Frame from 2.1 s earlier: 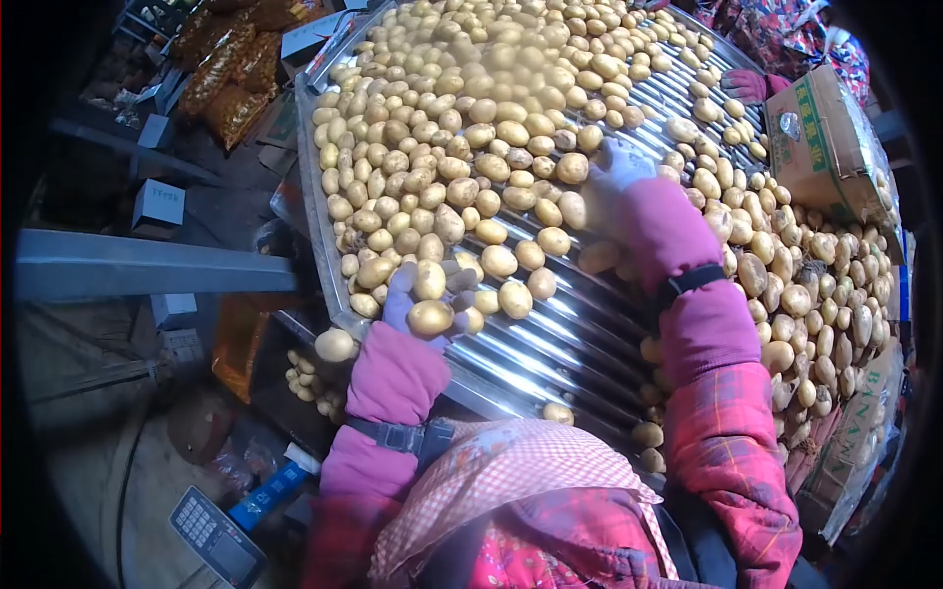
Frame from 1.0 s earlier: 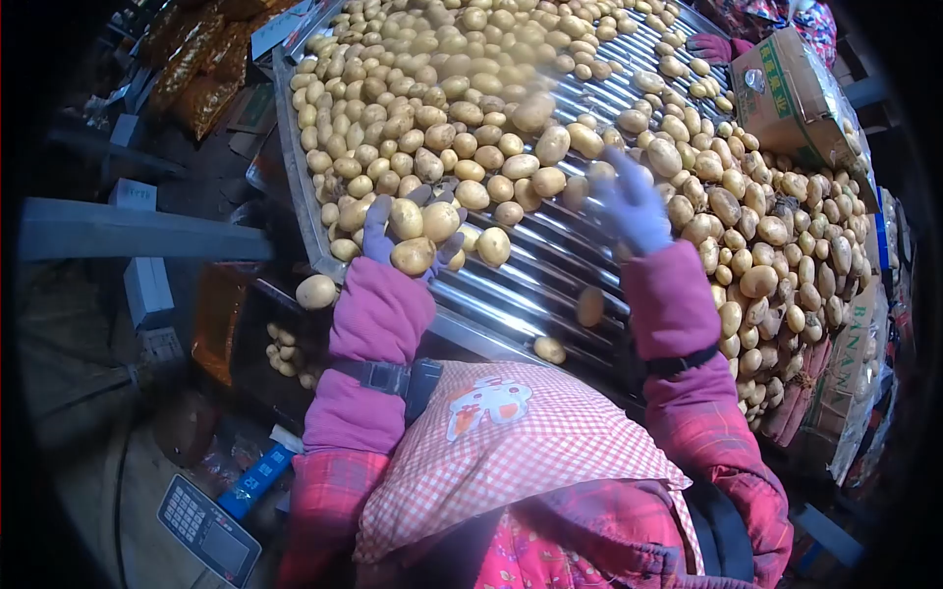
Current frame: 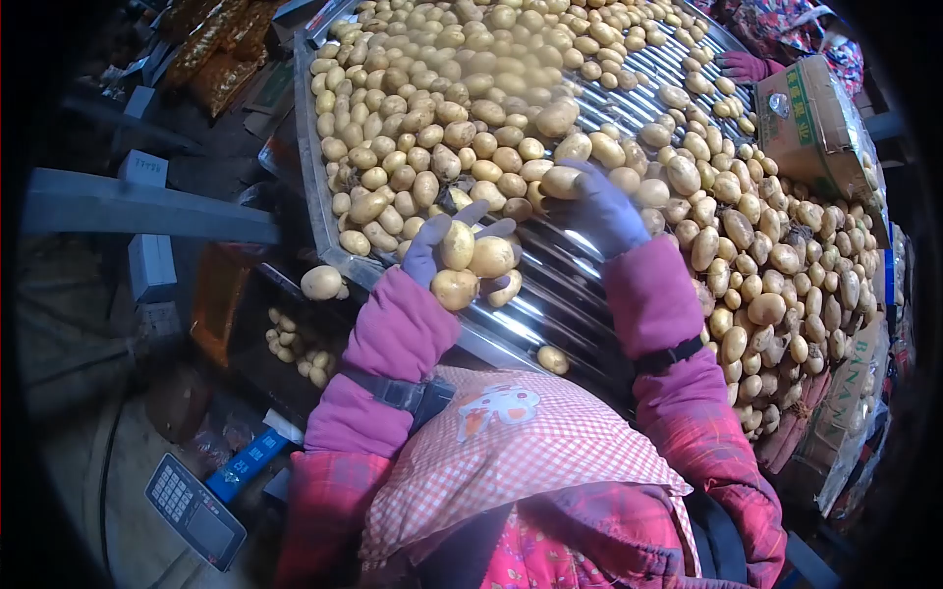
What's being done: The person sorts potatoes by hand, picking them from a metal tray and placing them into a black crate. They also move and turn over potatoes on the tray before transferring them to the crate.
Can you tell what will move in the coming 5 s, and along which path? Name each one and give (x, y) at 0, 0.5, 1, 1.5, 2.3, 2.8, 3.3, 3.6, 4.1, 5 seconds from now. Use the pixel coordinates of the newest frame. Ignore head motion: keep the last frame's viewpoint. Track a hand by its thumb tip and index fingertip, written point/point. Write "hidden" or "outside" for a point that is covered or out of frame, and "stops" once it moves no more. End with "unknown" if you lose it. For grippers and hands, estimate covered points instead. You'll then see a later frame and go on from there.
handful of yellow potatoes: (470, 264) (465, 244) (472, 247) (394, 316) (256, 397) hidden hidden hidden hidden hidden
handful of yellow potatoes: hidden hidden hidden hidden hidden hidden hidden hidden (491, 212) (470, 246)
left hand: (437, 214)/(490, 208) (435, 213)/(484, 198) (432, 211)/(483, 201) (327, 307)/(396, 263) (250, 388)/(249, 378) (385, 251)/(382, 215) (482, 262)/(483, 245) (541, 274)/(509, 227) (470, 214)/(486, 193) (430, 214)/(478, 200)
right hand: (576, 174)/(556, 165) (548, 146)/(571, 126) (493, 178)/(467, 166) (426, 231)/(405, 218) (515, 254)/(505, 238) (537, 361)/(537, 335) (574, 236)/(573, 203) (559, 227)/(567, 196) (559, 219)/(568, 185) (666, 175)/(677, 153)

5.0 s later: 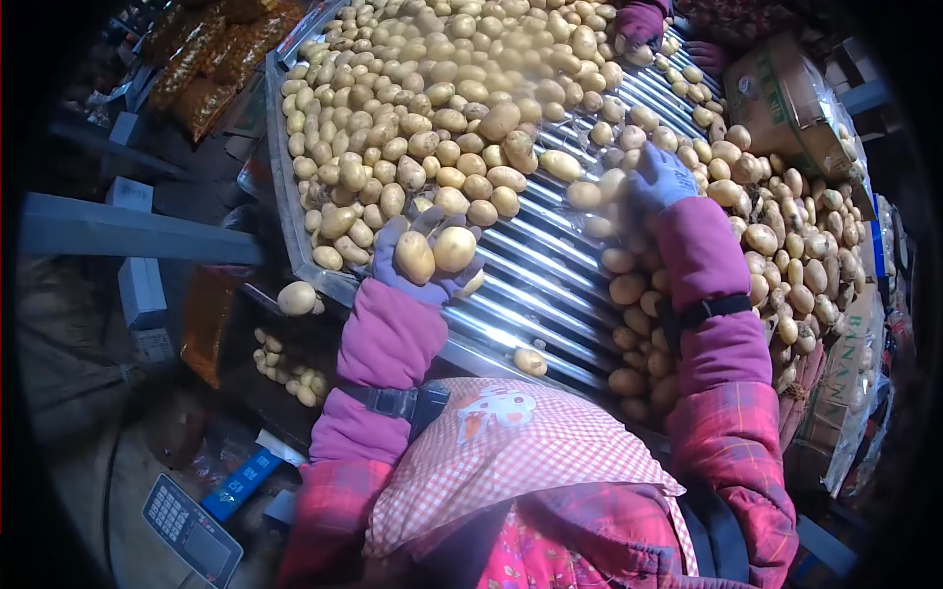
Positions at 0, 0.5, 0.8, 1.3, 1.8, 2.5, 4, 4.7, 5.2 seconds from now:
handful of yellow potatoes: (435, 252) (439, 256) (450, 265) (452, 251) (435, 253) (447, 249) (444, 253) (313, 377) (282, 440)
left hand: (393, 223)/(439, 206) (401, 221)/(446, 210) (427, 229)/(459, 215) (437, 227)/(457, 200) (409, 219)/(459, 204) (420, 215)/(453, 211) (401, 230)/(435, 213) (280, 354)/(286, 338) (250, 439)/(264, 414)
right hand: (632, 166)/(642, 143) (565, 241)/(572, 193) (537, 246)/(529, 209) (541, 179)/(532, 137) (433, 247)/(422, 201) (502, 160)/(501, 107) (505, 241)/(514, 195) (495, 233)/(507, 202) (501, 212)/(518, 199)

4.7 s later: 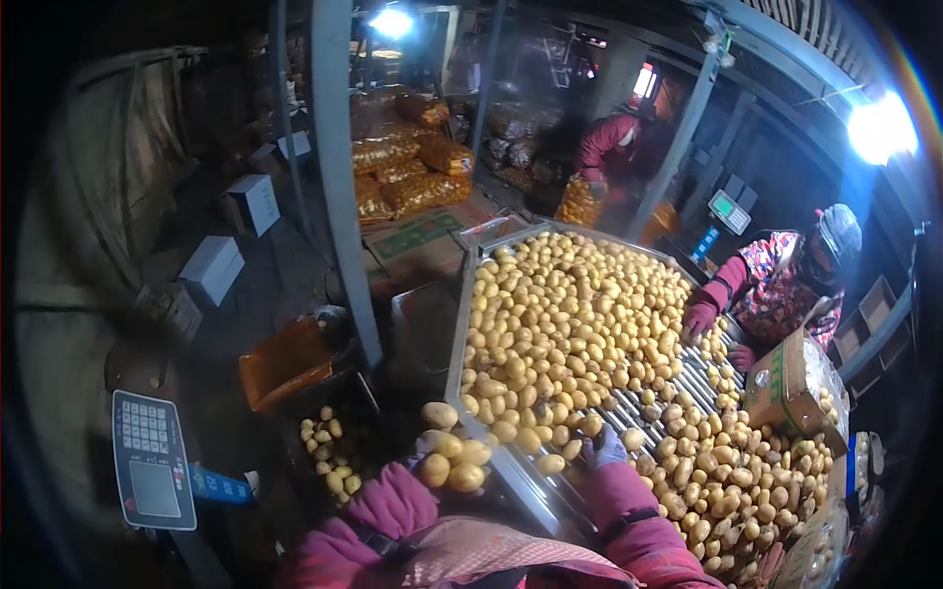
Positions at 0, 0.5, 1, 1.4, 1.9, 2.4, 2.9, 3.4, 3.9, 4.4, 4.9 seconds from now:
handful of yellow potatoes: (455, 461) (354, 490) (324, 489) (297, 495) (338, 502) hidden hidden hidden hidden hidden hidden
blemished oval potato: hidden hidden hidden hidden hidden hidden hidden (416, 481) (296, 420) (315, 421) (349, 447)
left hand: (438, 434)/(460, 427) (324, 470)/(353, 463) (290, 468)/(303, 465) (258, 485)/(286, 471) (324, 489)/(331, 484) (404, 466)/(407, 461) (401, 482)/(409, 475) (401, 468)/(413, 453) (280, 405)/(300, 401) (291, 400)/(322, 398) (324, 434)/(344, 431)
right hand: (584, 440)/(597, 425) (589, 431)/(599, 428) (593, 435)/(602, 425) (612, 425)/(618, 418) (611, 428)/(615, 418) (609, 432)/(605, 435) (589, 453)/(598, 436) (500, 451)/(497, 427) (542, 487)/(542, 475) (549, 497)/(549, 491) (549, 496)/(548, 492)

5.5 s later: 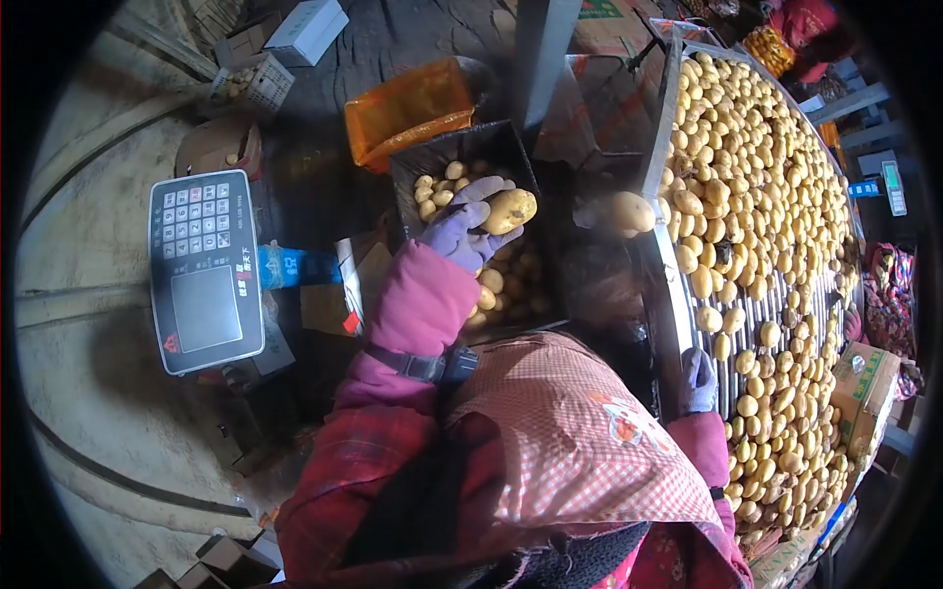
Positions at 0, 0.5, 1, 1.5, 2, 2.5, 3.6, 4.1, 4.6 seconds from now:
blemished oval potato: (508, 211) (440, 92) hidden hidden hidden hidden hidden hidden hidden
pair of large potatoes: hidden hidden hidden hidden (748, 299) (742, 300) (666, 250) (536, 215) (459, 150)
left hand: (475, 203)/(496, 183) (427, 117)/(449, 119) (700, 274)/(706, 291) (739, 301)/(732, 294) (757, 279)/(750, 281) (750, 255)/(757, 276) (663, 203)/(677, 213) (504, 188)/(533, 172) (466, 144)/(466, 141)
right hand: (694, 352)/(686, 353) (692, 350)/(685, 350) (734, 366)/(735, 357) (765, 332)/(778, 313) (788, 298)/(785, 284) (790, 313)/(779, 301) (718, 331)/(740, 309) (735, 284)/(745, 274) (740, 273)/(749, 262)

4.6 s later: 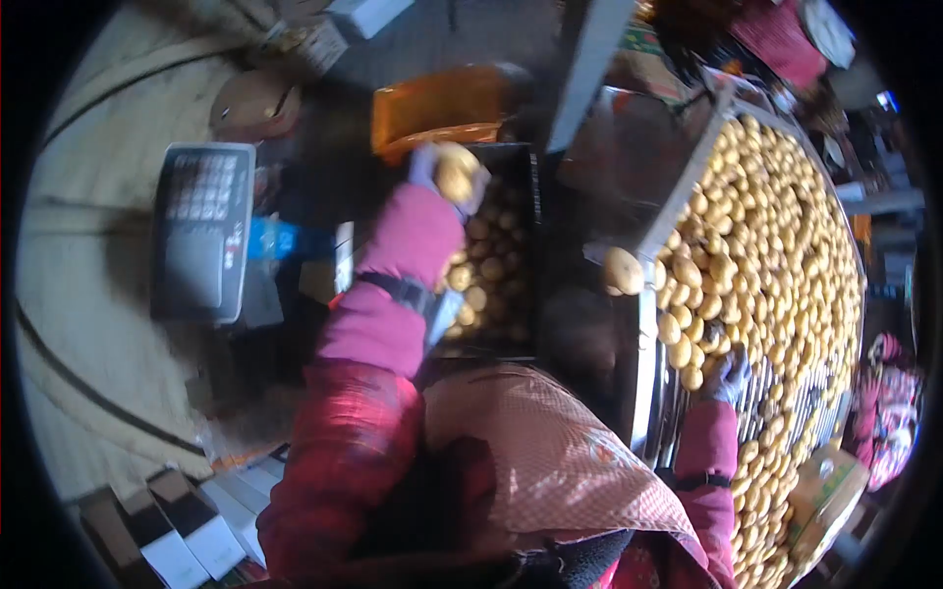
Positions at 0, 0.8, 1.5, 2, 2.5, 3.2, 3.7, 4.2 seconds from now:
left hand: (462, 169)/(466, 163) (704, 341)/(703, 334) (681, 387)/(697, 371) (681, 386)/(696, 362) (687, 390)/(701, 366) (687, 388)/(701, 366) (737, 356)/(735, 336) (767, 345)/(768, 365)
right hand: (727, 353)/(740, 344) (709, 449)/(727, 435) (724, 411)/(736, 388) (774, 347)/(791, 340) (791, 324)/(801, 312) (780, 309)/(790, 299) (775, 351)/(780, 330) (808, 297)/(819, 284)

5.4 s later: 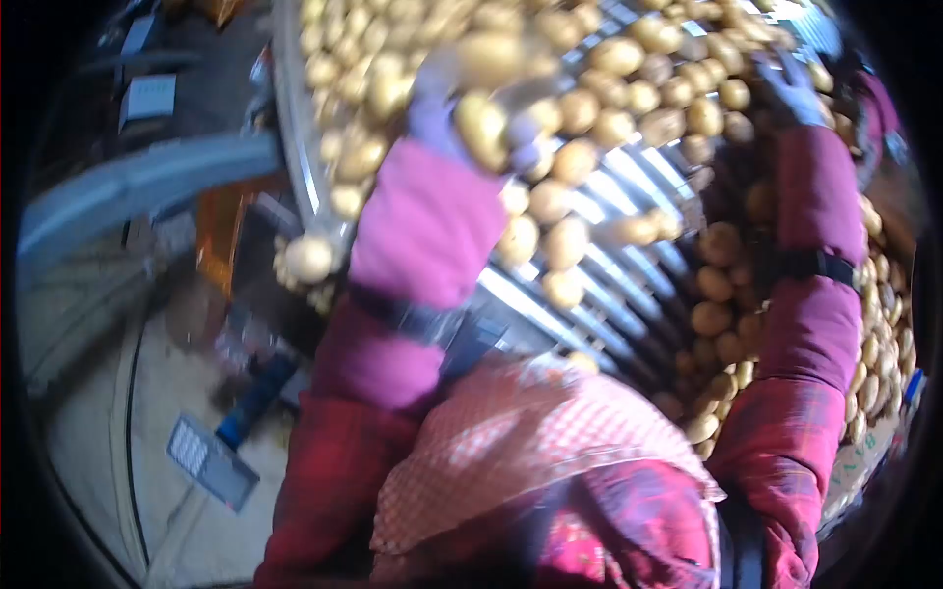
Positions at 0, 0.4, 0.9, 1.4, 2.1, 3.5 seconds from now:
handful of yellow potatoes: (485, 97) (505, 103) (510, 113) (523, 119) (532, 128) (532, 115)
left hand: (446, 46)/(522, 59) (474, 53)/(540, 55) (465, 61)/(540, 56) (484, 62)/(561, 57) (508, 59)/(591, 74) (469, 68)/(562, 56)
right hand: (754, 64)/(759, 44) (698, 118)/(701, 67) (717, 161)/(721, 107) (626, 152)/(649, 81) (577, 134)/(591, 57) (676, 252)/(704, 182)

